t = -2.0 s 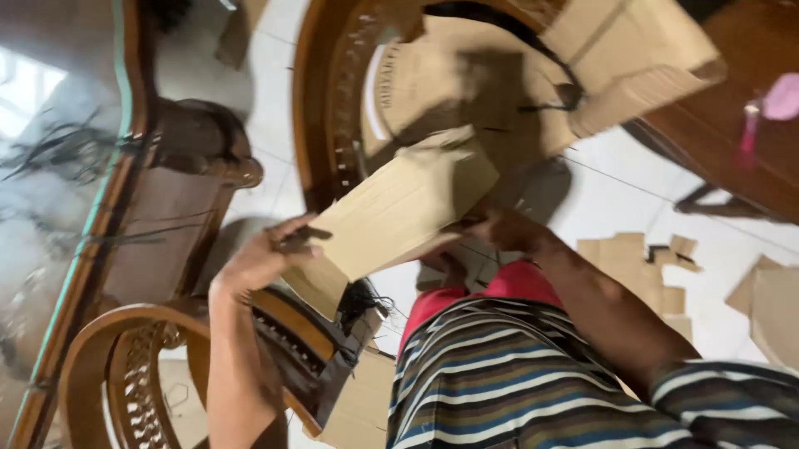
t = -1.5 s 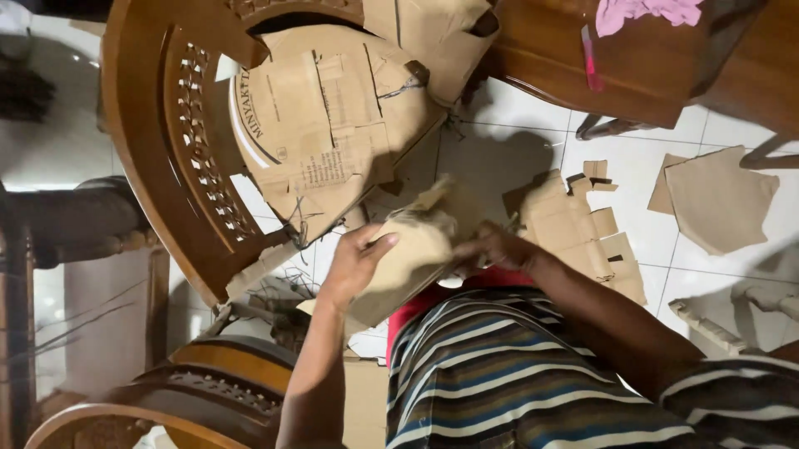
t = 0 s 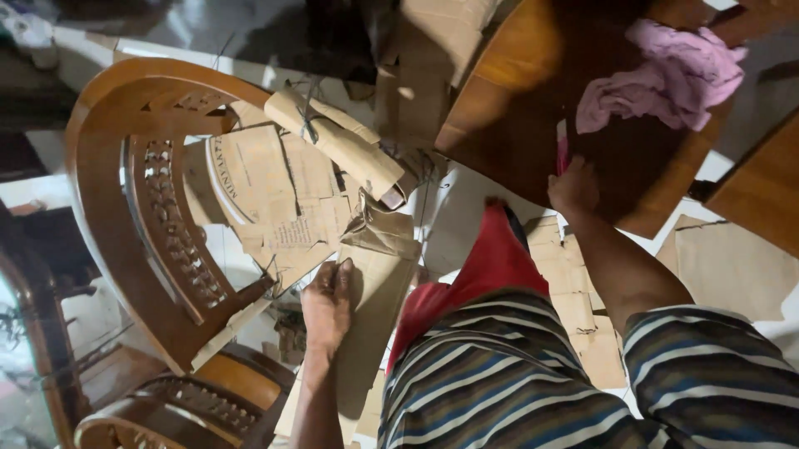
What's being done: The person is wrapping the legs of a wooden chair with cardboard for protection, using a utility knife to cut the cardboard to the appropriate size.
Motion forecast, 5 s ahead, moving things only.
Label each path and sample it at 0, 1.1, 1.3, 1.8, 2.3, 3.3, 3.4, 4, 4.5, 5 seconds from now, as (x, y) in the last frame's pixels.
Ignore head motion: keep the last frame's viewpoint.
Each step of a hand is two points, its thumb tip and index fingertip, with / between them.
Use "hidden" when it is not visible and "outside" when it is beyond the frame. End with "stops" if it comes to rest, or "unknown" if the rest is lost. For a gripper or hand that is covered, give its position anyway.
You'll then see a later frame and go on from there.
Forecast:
folded printed cardboard piece: (365, 306) (307, 414) (294, 440) outside outside outside outside (305, 439) (304, 448) (309, 441)
pink utility knife: (563, 150) (378, 363) (327, 406) (285, 435) (302, 425) (289, 446) (292, 441) (342, 399) (332, 405) (333, 414)
left hand: (346, 265)/(349, 274) (292, 391)/(299, 383) (279, 421)/(287, 414) outside/(272, 446) (281, 444)/(283, 439) (279, 442)/(279, 439) (278, 437)/(279, 433) (303, 437)/(301, 441) (299, 438)/(296, 445) (302, 432)/(303, 426)
right hand: (552, 176)/(577, 162) (381, 384)/(378, 368) (331, 422)/(331, 406) (296, 448)/(299, 436) (313, 437)/(313, 428) outside outside/(302, 443) (351, 414)/(355, 404) (341, 421)/(344, 408) (339, 431)/(345, 418)

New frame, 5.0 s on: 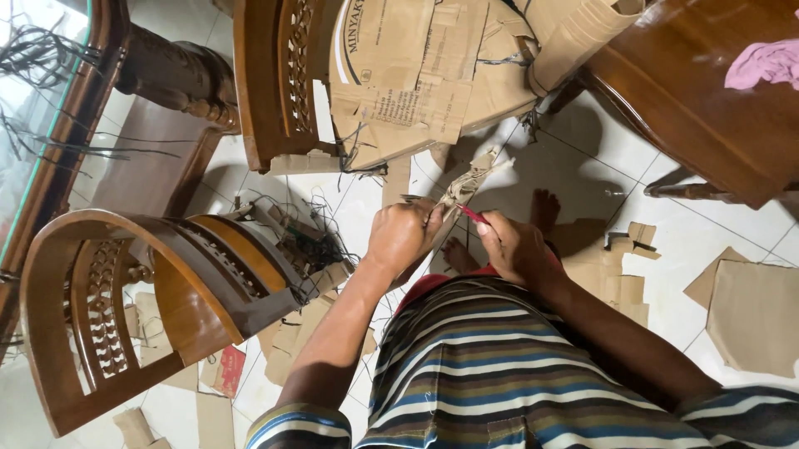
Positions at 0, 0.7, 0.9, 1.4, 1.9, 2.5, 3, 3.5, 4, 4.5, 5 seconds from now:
folded printed cardboard piece: (438, 232) (438, 240) (430, 242) (428, 244) (424, 248) (422, 246) (422, 243) (416, 247) (415, 247) (416, 249) (415, 254)
pink utility knife: (472, 215) (475, 211) (475, 210) (467, 216) (461, 217) (455, 209) (464, 209) (477, 185) (483, 188) (460, 205) (457, 201)
left hand: (442, 213)/(432, 218) (447, 214)/(430, 230) (444, 215)/(429, 227) (438, 213)/(431, 222) (430, 212)/(422, 223) (435, 209)/(425, 218) (435, 203)/(428, 211) (424, 201)/(421, 210) (424, 205)/(421, 215) (433, 204)/(428, 213) (435, 207)/(429, 214)
right hand: (481, 228)/(481, 225) (490, 229)/(489, 220) (488, 225)/(488, 223) (478, 227)/(476, 222) (472, 230)/(472, 229) (467, 225)/(472, 226) (477, 224)/(475, 216) (491, 207)/(480, 180) (487, 203)/(483, 198) (468, 217)/(471, 206) (469, 212)/(470, 200)

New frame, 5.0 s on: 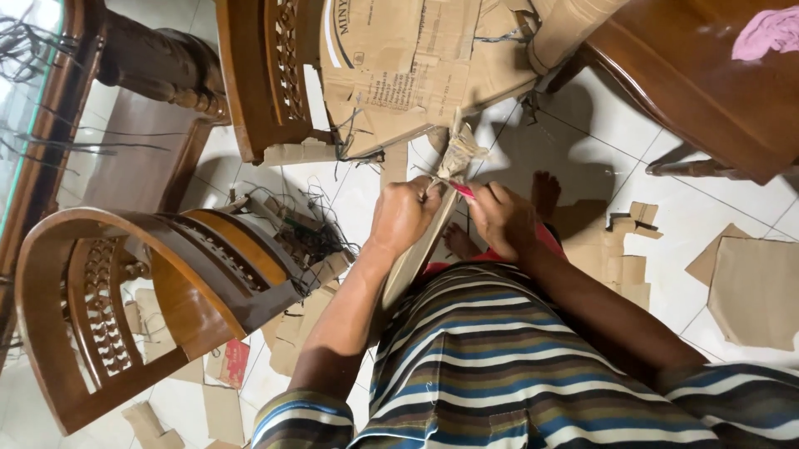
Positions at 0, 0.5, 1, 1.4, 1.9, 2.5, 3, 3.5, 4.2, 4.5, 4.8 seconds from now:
folded printed cardboard piece: (418, 244) (421, 237) (423, 235) (421, 238) (428, 221) (483, 129) (438, 122) (420, 131) (404, 116) (376, 161) (359, 171)
pink utility knife: (459, 188) (480, 194) (468, 182) (489, 188) (563, 157) (557, 110) (521, 113) (486, 135) (453, 143) (412, 144) (384, 151)
left hand: (437, 195)/(431, 203) (436, 194)/(425, 203) (440, 187)/(430, 197) (435, 187)/(424, 200) (415, 182)/(409, 197) (440, 190)/(435, 201) (454, 217)/(455, 196) (414, 35)/(395, 22) (373, 114)/(358, 101) (355, 146)/(342, 137) (345, 161)/(322, 153)
right hand: (472, 200)/(473, 187) (491, 206)/(491, 193) (472, 192)/(473, 180) (497, 197)/(495, 186) (550, 171)/(548, 172) (544, 108)/(544, 119) (501, 128)/(510, 115) (472, 151)/(476, 130) (462, 158)/(457, 161) (421, 159)/(421, 154) (396, 165)/(393, 154)

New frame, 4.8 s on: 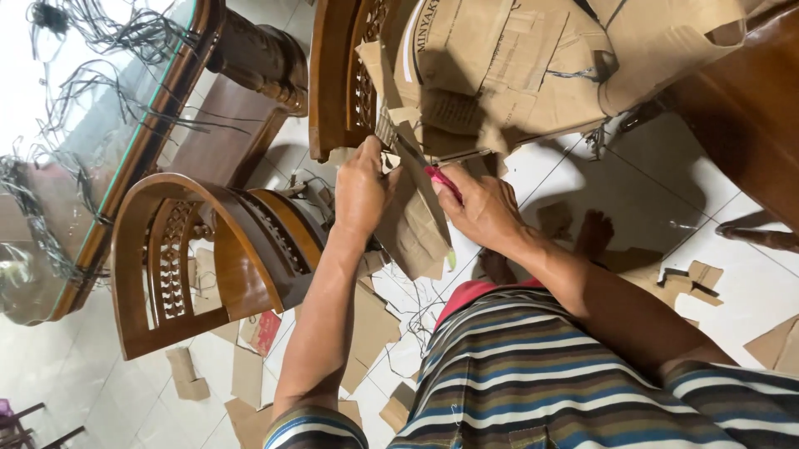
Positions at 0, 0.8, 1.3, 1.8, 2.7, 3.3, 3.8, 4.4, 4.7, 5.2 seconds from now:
folded printed cardboard piece: (409, 187) (398, 173) (403, 150) (406, 178) (394, 134) (424, 161) (410, 188) (404, 169) (402, 154) (432, 141)
pink utility knife: (434, 175) (416, 175) (406, 159) (424, 169) (396, 155) (432, 202) (431, 197) (419, 191) (415, 179) (422, 193)
left hand: (398, 176)/(380, 167) (356, 171)/(359, 168) (354, 163)/(358, 160) (364, 172)/(368, 137) (351, 149)/(358, 145) (373, 182)/(377, 162) (385, 152)/(379, 136) (375, 154)/(375, 141) (390, 158)/(390, 146) (379, 142)/(385, 133)
right hand: (443, 188)/(442, 178) (424, 190)/(422, 187) (412, 175)/(413, 171) (435, 185)/(435, 182) (405, 169)/(410, 172) (440, 222)/(442, 218) (440, 211)/(443, 209) (428, 205)/(436, 208) (419, 191)/(427, 197) (427, 208)/(432, 205)

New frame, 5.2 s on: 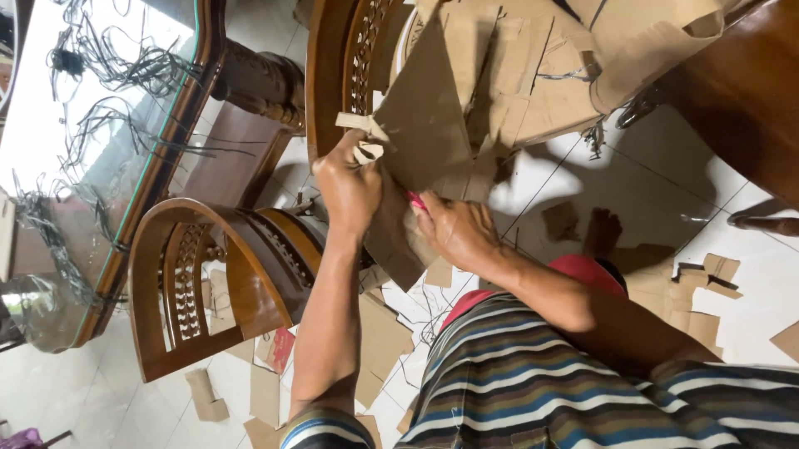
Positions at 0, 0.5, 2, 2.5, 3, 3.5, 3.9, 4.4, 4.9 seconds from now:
folded printed cardboard piece: (418, 150) (418, 137) (394, 130) (369, 116) (416, 139) (504, 175) (580, 152) (611, 137) (605, 172)
pink utility knife: (415, 201) (433, 210) (440, 211) (479, 215) (522, 164) (561, 90) (636, 78) (648, 91) (682, 93)
left hand: (367, 154)/(372, 146) (356, 144)/(369, 133) (344, 117)/(354, 115) (301, 101)/(313, 124) (406, 142)/(406, 148) (503, 147)/(489, 161) (498, 151)/(454, 114) (569, 148)/(568, 152) (595, 166)/(579, 165)
right hand: (419, 215)/(425, 212) (439, 222)/(444, 217) (443, 220)/(450, 219) (482, 223)/(488, 219) (513, 176)/(515, 177) (556, 110)/(568, 79) (616, 98)/(642, 82) (636, 106)/(658, 88) (666, 109)/(672, 105)

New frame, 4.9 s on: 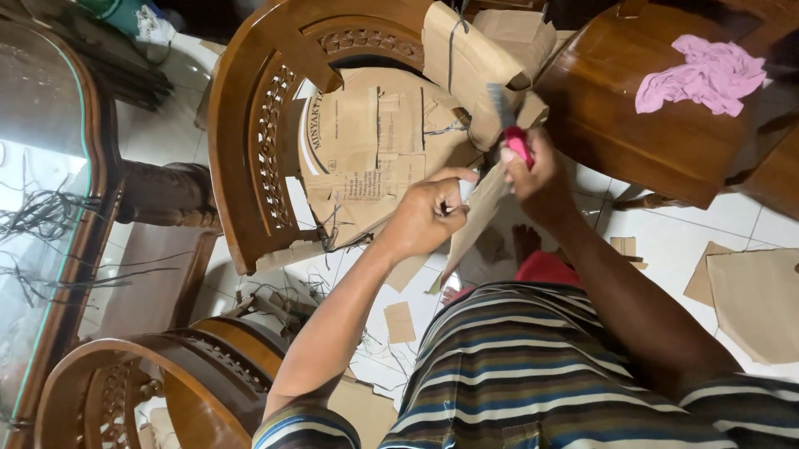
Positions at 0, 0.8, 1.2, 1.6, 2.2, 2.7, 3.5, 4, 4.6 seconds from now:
folded printed cardboard piece: (481, 210) (454, 188) (434, 180) (425, 182) (439, 184) (469, 147) (519, 174) (501, 160) (487, 171)
pink utility knife: (513, 137) (529, 185) (499, 203) (483, 210) (475, 202) (506, 155) (552, 143) (558, 127) (558, 143)
left hand: (467, 209)/(455, 211) (433, 214)/(422, 214) (409, 201)/(411, 203) (403, 185)/(404, 192) (426, 165)/(426, 172) (453, 124)/(448, 114) (508, 106)/(510, 105) (511, 119)/(512, 120) (503, 140)/(501, 143)
right hand: (507, 151)/(511, 147) (533, 191)/(532, 194) (499, 217)/(498, 206) (490, 219)/(485, 221) (482, 215)/(480, 199) (506, 167)/(509, 150) (544, 151)/(553, 132) (547, 133)/(553, 115) (565, 151)/(564, 138)

